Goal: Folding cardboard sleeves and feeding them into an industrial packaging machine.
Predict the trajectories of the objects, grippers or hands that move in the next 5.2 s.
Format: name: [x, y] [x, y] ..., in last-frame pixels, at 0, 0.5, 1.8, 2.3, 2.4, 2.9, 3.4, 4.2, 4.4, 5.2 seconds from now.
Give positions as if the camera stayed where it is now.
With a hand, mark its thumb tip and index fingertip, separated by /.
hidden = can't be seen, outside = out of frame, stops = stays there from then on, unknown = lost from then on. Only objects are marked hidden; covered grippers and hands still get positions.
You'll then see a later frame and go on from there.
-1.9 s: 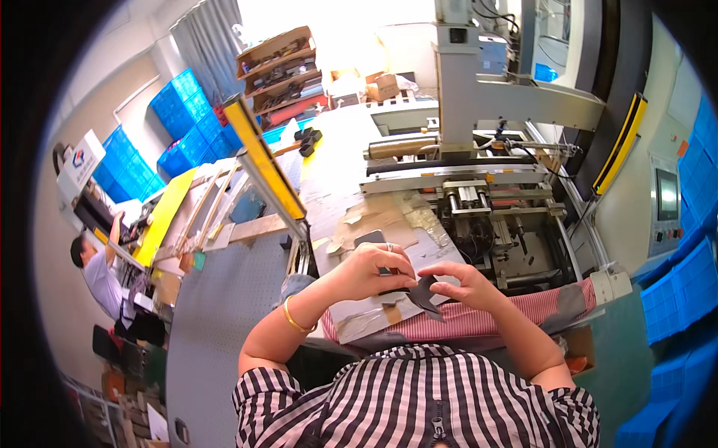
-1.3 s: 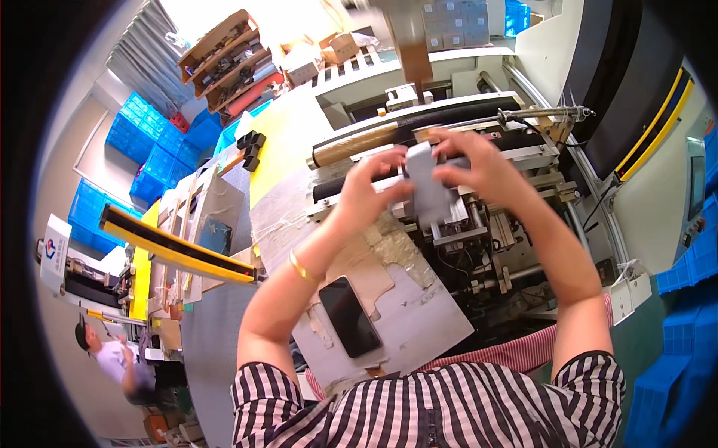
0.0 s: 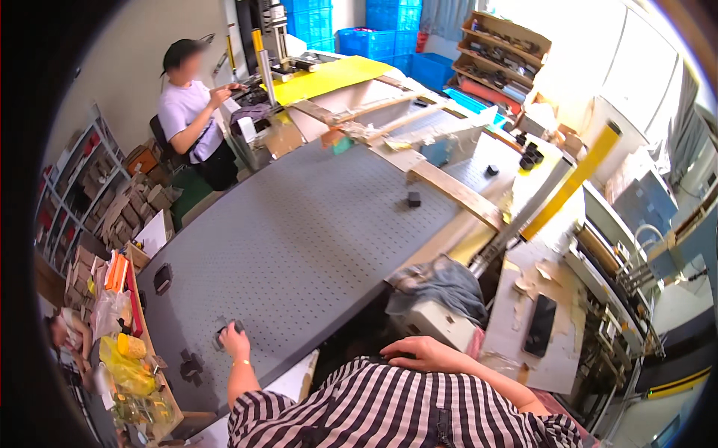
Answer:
black cardboard sleeve: [230, 334] [289, 298] [618, 319] [639, 273] [639, 273] hidden hidden hidden hidden hidden
black cardboard sleeve: [192, 367] [192, 367] [192, 367] [192, 367] [192, 367] [192, 367] [228, 332] [576, 382] [603, 387] [644, 276]
left hand: [242, 332]/[232, 323] [288, 293]/[290, 295] [607, 313]/[620, 299] [645, 269]/[655, 241] [625, 288]/[640, 260] [314, 275]/[311, 274] [233, 343]/[231, 341] [545, 361]/[548, 356] [570, 367]/[573, 365] [643, 262]/[649, 245]
right hand: [394, 362]/[384, 351] [375, 358]/[369, 345] [620, 324]/[635, 306] [661, 271]/[668, 260] [652, 300]/[646, 295] [473, 373]/[464, 364] [362, 352]/[354, 341] [544, 371]/[548, 353] [567, 377]/[567, 360] [649, 273]/[653, 261]

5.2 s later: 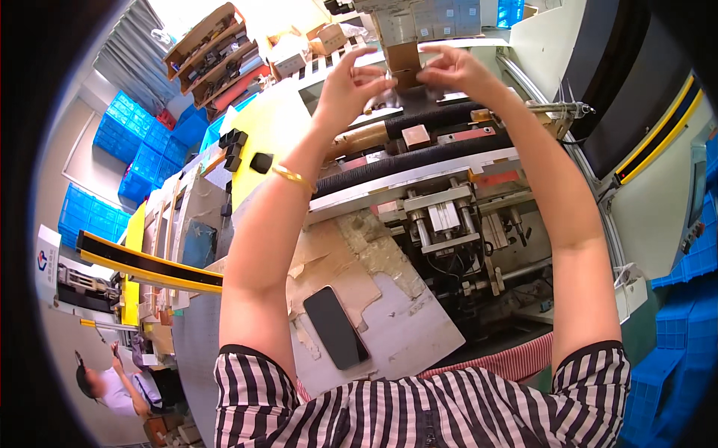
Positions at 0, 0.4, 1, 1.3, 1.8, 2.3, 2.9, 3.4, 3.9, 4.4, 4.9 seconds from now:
black cardboard sleeve: [411, 96] [395, 99] hidden hidden hidden hidden hidden hidden hidden hidden hidden
black cardboard sleeve: outside outside outside outside outside [327, 432] [411, 211] [400, 96] hidden hidden hidden
black cardboard sleeve: hidden hidden outside outside outside outside outside outside outside outside [245, 436]
left hand: [391, 82]/[376, 53] [383, 207]/[368, 156] [273, 447]/outside outside [237, 409]/[236, 405] [342, 392]/[340, 385] [395, 205]/[390, 171] [390, 106]/[356, 65] [246, 412]/[245, 411] outside [242, 418]/[240, 415]
right hand: [421, 76]/[417, 52] [415, 188]/[404, 188] [294, 422]/[291, 418] [271, 441]/[267, 439] [252, 405]/[245, 400] [375, 370]/[359, 354] [431, 196]/[425, 149] [458, 28]/[448, 12] [318, 413]/[315, 411] outside [254, 424]/[251, 416]

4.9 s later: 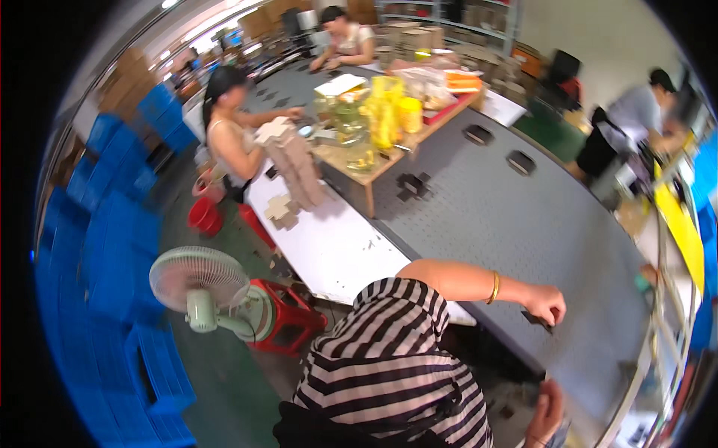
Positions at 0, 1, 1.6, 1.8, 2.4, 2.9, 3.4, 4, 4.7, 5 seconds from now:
black cardboard sleeve: [540, 320] outside hidden hidden hidden hidden hidden hidden hidden hidden
black cardboard sleeve: [413, 187] [413, 187] [413, 187] [413, 187] [455, 218] [529, 283] outside hidden hidden hidden
left hand: [550, 326]/[553, 324] outside unknown

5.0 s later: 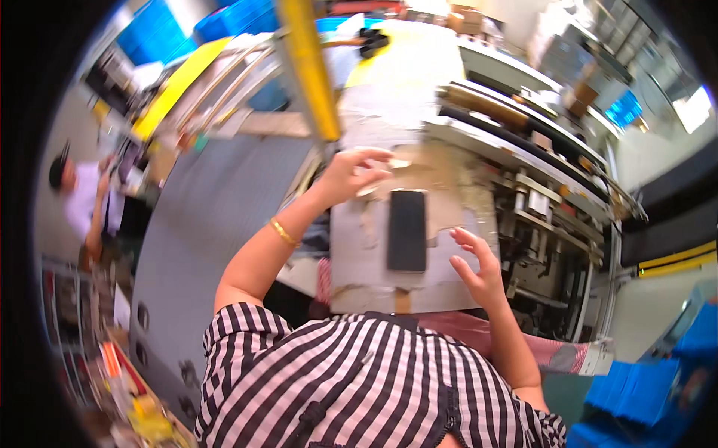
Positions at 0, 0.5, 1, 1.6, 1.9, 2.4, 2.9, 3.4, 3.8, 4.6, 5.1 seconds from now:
black cardboard sleeve: [188, 373] [188, 373] [196, 350] [353, 344] [450, 330] [544, 177] [571, 119] hidden hidden hidden hidden
black cardboard sleeve: [186, 405] [186, 405] [186, 405] [186, 405] [186, 405] [186, 405] [186, 405] [186, 405] [173, 378] [180, 350] [490, 323]
left hand: [385, 174]/[388, 156] [204, 346]/[195, 344] [202, 353]/[201, 354] [350, 320]/[356, 311] [439, 319]/[445, 313] [528, 169]/[539, 151] [560, 135]/[563, 96] [212, 281]/[214, 284] [207, 361]/[195, 359] [247, 298]/[246, 283] [457, 286]/[465, 279]
right hand: [453, 258]/[460, 230] [423, 238]/[458, 205] [427, 232]/[464, 204] [404, 312]/[409, 280] [459, 321]/[455, 295] [555, 179]/[568, 149] [623, 128]/[614, 112] [333, 283]/[326, 278] [212, 309]/[215, 309] [267, 262]/[247, 243] [480, 289]/[485, 258]

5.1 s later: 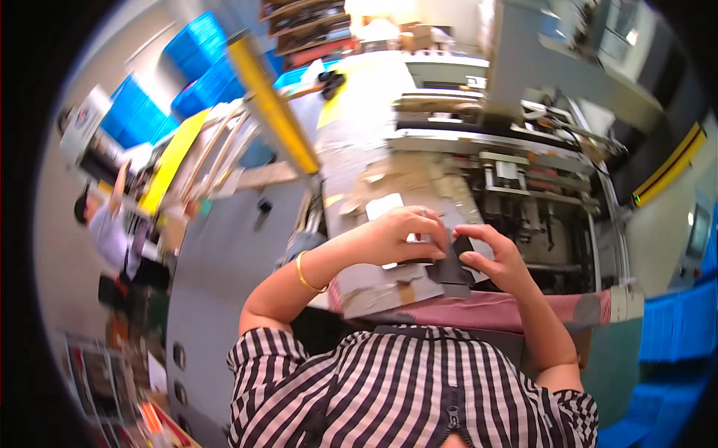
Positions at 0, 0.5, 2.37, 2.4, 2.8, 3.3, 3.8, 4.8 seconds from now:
black cardboard sleeve: [449, 263] [511, 106] hidden hidden hidden hidden hidden hidden
black cardboard sleeve: hidden hidden [194, 369] [190, 371] [325, 324] [497, 162] [513, 71] hidden
left hand: [436, 259]/[442, 250] [489, 107]/[489, 88] [240, 311]/[240, 308] [248, 303]/[247, 299] [376, 287]/[378, 279] [465, 206]/[471, 184] [496, 70]/[494, 47] [245, 413]/[236, 417]
right hand: [463, 258]/[460, 230] [514, 108]/[514, 94] [270, 294]/[258, 284] [273, 283]/[261, 269] [408, 282]/[399, 265] [488, 199]/[495, 165] [515, 74]/[517, 60] [278, 338]/[272, 334]

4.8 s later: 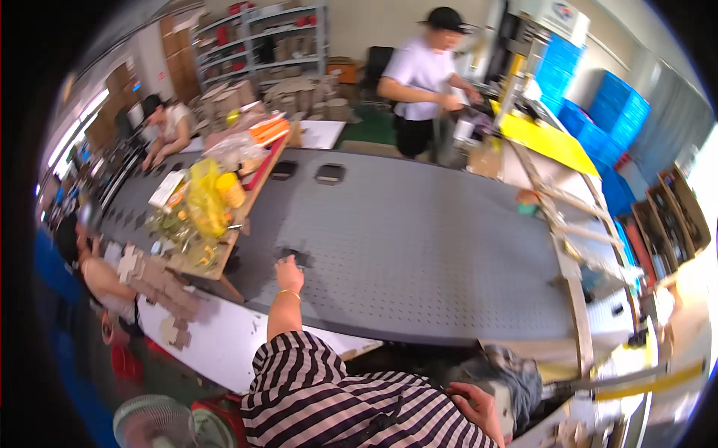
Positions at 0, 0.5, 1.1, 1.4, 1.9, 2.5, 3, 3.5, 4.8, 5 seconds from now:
black cardboard sleeve: [295, 258] [304, 261] outside outside outside hidden hidden hidden hidden hidden
black cardboard sleeve: [231, 262] [231, 262] [231, 262] [231, 262] [231, 262] [231, 262] [231, 262] [277, 272] [505, 369] outside
left hand: [300, 269]/[293, 256] [301, 267]/[301, 264] outside outside outside outside [363, 258]/[360, 253] [277, 265]/[278, 254] [496, 339]/[495, 335] [562, 410]/[561, 408]
right hand: [454, 398]/[453, 385] [415, 375]/[414, 357] outside outside unknown

